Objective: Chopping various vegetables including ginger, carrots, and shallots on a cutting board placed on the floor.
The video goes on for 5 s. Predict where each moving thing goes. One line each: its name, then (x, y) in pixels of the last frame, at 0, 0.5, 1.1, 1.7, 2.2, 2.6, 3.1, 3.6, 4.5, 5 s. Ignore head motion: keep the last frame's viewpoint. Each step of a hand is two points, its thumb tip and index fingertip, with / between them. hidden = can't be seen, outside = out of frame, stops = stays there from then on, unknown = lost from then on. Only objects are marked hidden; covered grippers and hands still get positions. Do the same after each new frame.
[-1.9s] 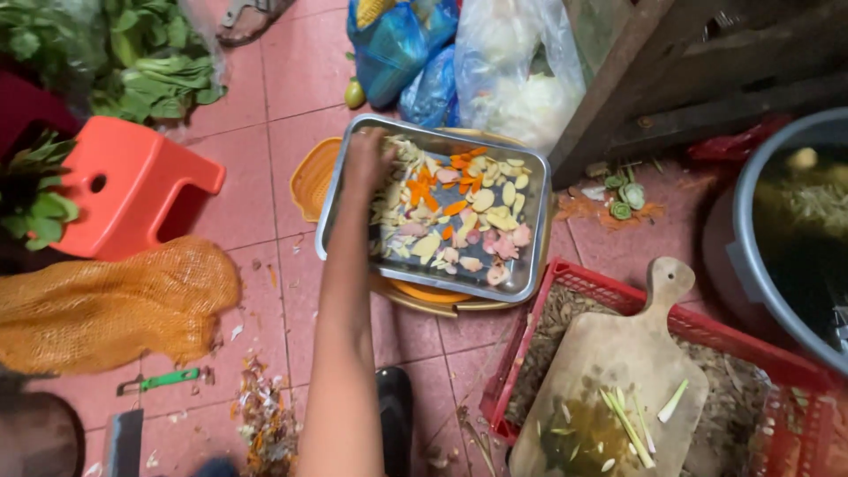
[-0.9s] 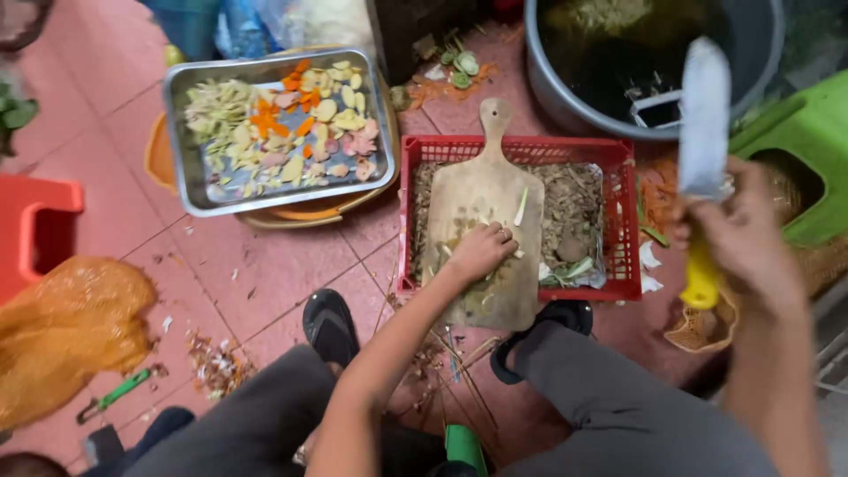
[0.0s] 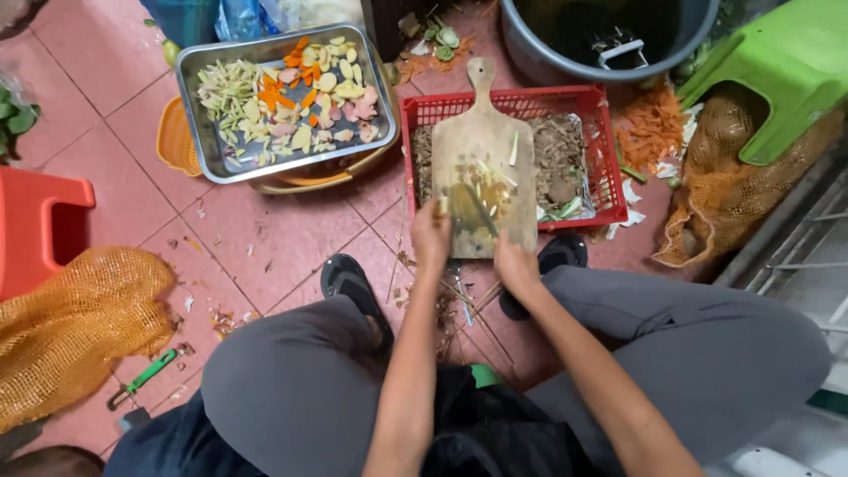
yellow-handled knife: (486, 220) (473, 226) (478, 235) (468, 216) (475, 228) (467, 219) (473, 233) (468, 228) (480, 222) (481, 235)
bunch of lemongrass stalks: (440, 209) (453, 185) (457, 177) (460, 177) (460, 173) (457, 170) (455, 184) (459, 174) (455, 187) (456, 179)
left hand: (441, 214)/(434, 201) (457, 204)/(454, 200) (454, 203)/(451, 199) (455, 205)/(453, 199) (454, 200)/(451, 197) (455, 206)/(454, 201) stops
right hand: (494, 244)/(501, 240) (488, 246)/(490, 243) (492, 258)/(493, 253) (479, 236)/(481, 233) (487, 246)/(489, 246) (479, 238)/(481, 236) (488, 257)/(491, 256) (482, 250)/(483, 247) (484, 243)/(494, 242) (486, 253)/(498, 252)

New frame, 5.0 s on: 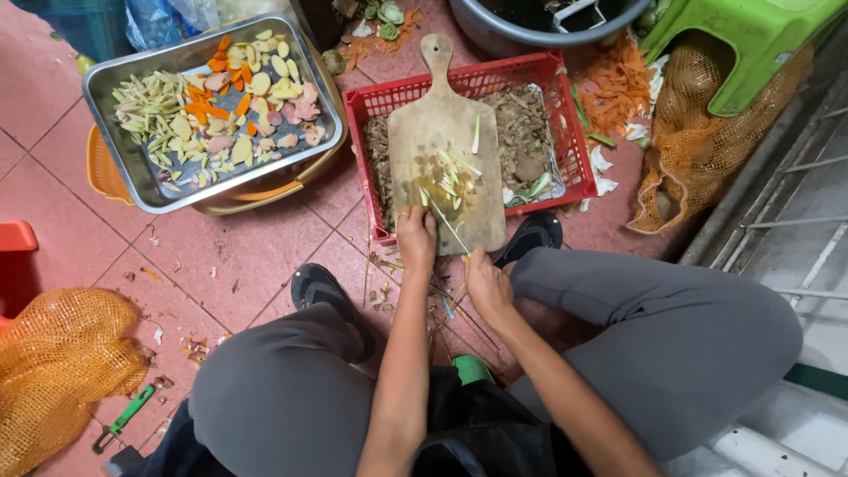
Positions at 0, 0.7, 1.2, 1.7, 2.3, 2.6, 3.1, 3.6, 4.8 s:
yellow-handled knife: (457, 238) (446, 222) (449, 224) (453, 243) (445, 235) (457, 242) (446, 237) (454, 246) (450, 239)
right hand: (464, 257)/(476, 254) (449, 236)/(462, 236) (457, 249)/(469, 247) (460, 259)/(474, 259) (458, 254)/(463, 251) (464, 264)/(477, 264) (456, 259)/(463, 254) stops

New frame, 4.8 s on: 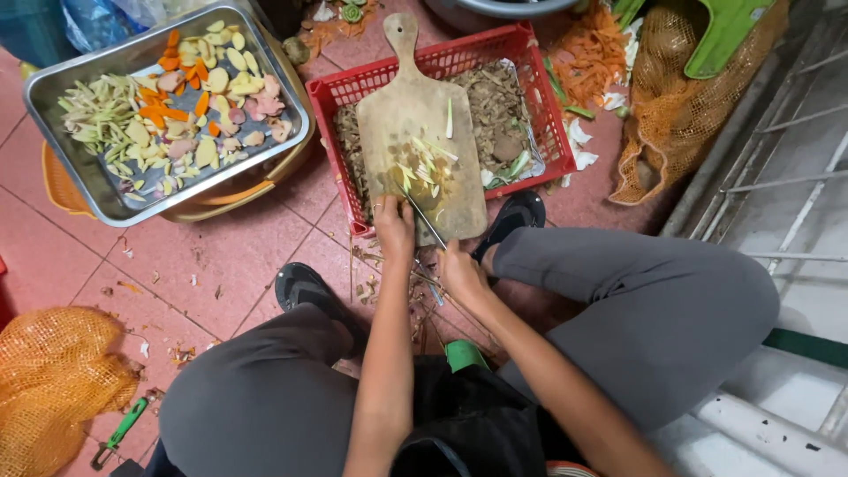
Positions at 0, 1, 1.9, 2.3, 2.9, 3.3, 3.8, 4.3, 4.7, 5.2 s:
yellow-handled knife: (433, 232) (421, 150) (429, 146) (436, 147) (446, 117) (446, 127) (445, 220) (442, 230) (431, 210) (444, 228)
bunch of lemongrass stalks: (403, 189) (409, 173) (412, 181) (409, 182) hidden hidden hidden hidden hidden hidden
single pale lemongrass piece: (449, 118) (449, 118) (449, 118) (449, 118) (439, 149) (430, 168) (402, 191) stops
left hand: (405, 205)/(401, 202) (416, 189)/(408, 179) (412, 188)/(409, 179) (411, 192)/(406, 182) (409, 193)/(407, 188) (403, 190)/(397, 183) (409, 201)/(406, 196) stops
right hand: (439, 250)/(452, 251) (416, 174)/(426, 174) (416, 180)/(421, 176) (420, 180)/(426, 179) (428, 145)/(439, 142) (436, 161)/(441, 159) (453, 243)/(461, 241) (456, 252)/(463, 251) (439, 228)/(446, 229) (455, 249)/(463, 249)

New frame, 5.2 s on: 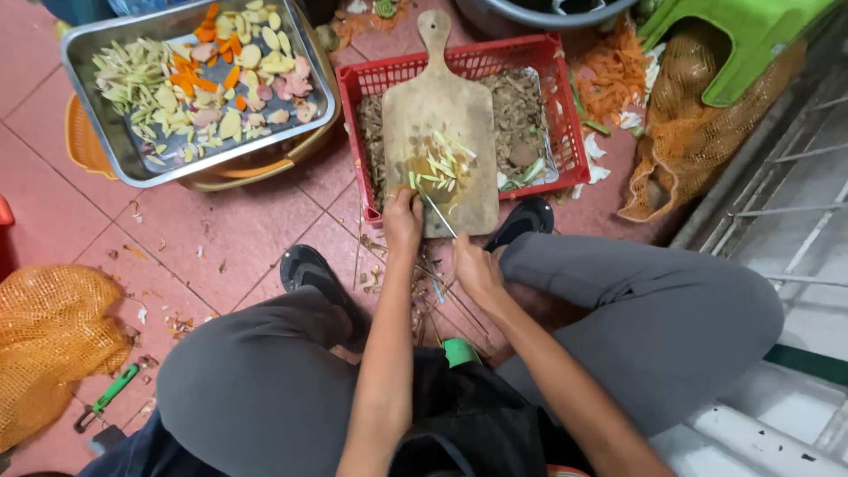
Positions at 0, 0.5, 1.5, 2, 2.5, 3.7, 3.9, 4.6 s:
yellow-handled knife: (447, 224) (434, 212) (437, 212) (444, 226) (443, 219) (452, 230) (449, 232) (454, 239)
right hand: (456, 246)/(464, 247) (444, 226)/(449, 227) (446, 230)/(452, 230) (456, 239)/(463, 242) (451, 238)/(457, 235) (464, 253)/(470, 255) (462, 249)/(469, 251) (468, 261)/(472, 259)

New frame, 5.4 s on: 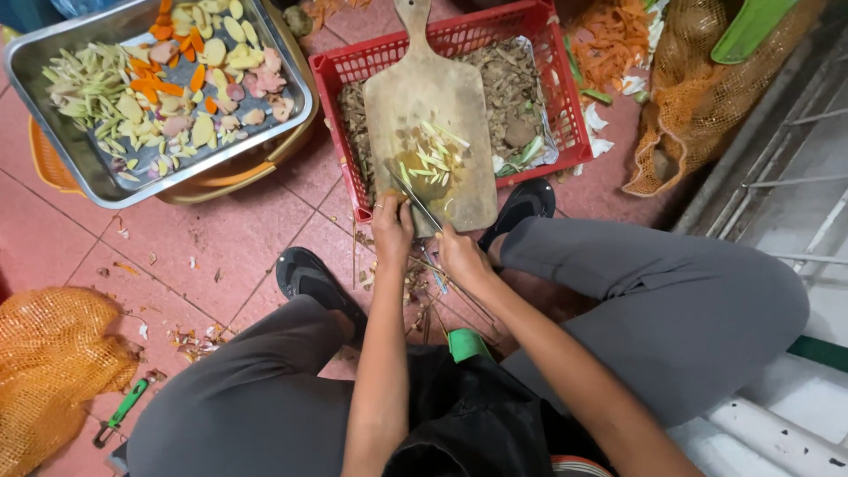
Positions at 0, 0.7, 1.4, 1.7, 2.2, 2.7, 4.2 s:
yellow-handled knife: (425, 211) (449, 240) (501, 190) (439, 219) (440, 221) (436, 215) (452, 235)
left hand: (402, 204)/(402, 199) (406, 200)/(404, 195) (453, 130)/(457, 124) (391, 160)/(388, 152) (414, 199)/(412, 193) (412, 200)/(410, 197) (418, 209)/(414, 204)
right hand: (438, 236)/(446, 235) (469, 262)/(477, 253) (498, 194)/(506, 198) (461, 237)/(466, 238) (451, 239)/(461, 239) (451, 235)/(458, 236) (468, 255)/(477, 256)

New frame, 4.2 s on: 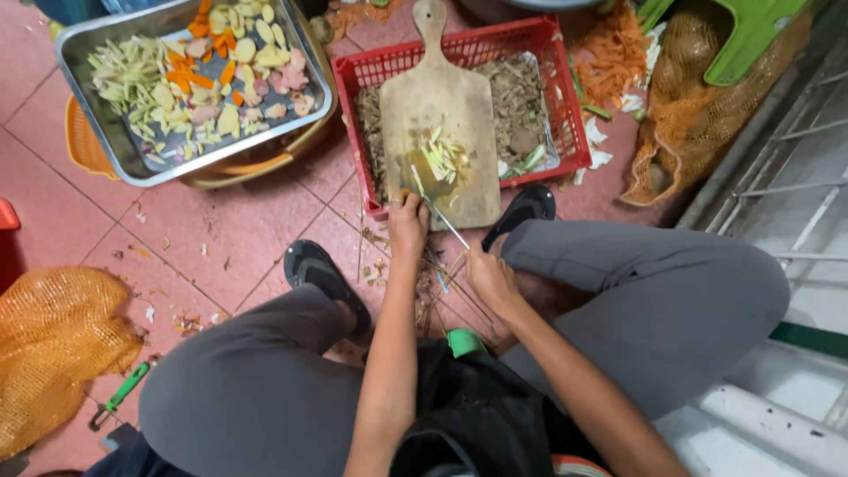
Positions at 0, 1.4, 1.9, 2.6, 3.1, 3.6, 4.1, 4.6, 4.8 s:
yellow-handled knife: (454, 232) (510, 197) (522, 192) (541, 182) (599, 197) (629, 204) (538, 226) (348, 180) (331, 143)
metal tray of sliced vegetables: (196, 80) (196, 80) (196, 80) (196, 80) (196, 80) (196, 80) (196, 80) (217, 110) (209, 104)
pile of sliced lemongrass: (441, 158) (432, 154) (291, 81) hidden hidden hidden hidden hidden hidden
left hand: (422, 203)/(419, 199) (458, 160)/(448, 150) (299, 62)/(293, 75) (264, 78)/(256, 71) (484, 194)/(487, 154) (455, 205)/(459, 195) (164, 100)/(168, 98) (131, 189)/(130, 203) (130, 195)/(133, 203)
right hand: (469, 252)/(477, 254) (504, 219)/(500, 232) unknown

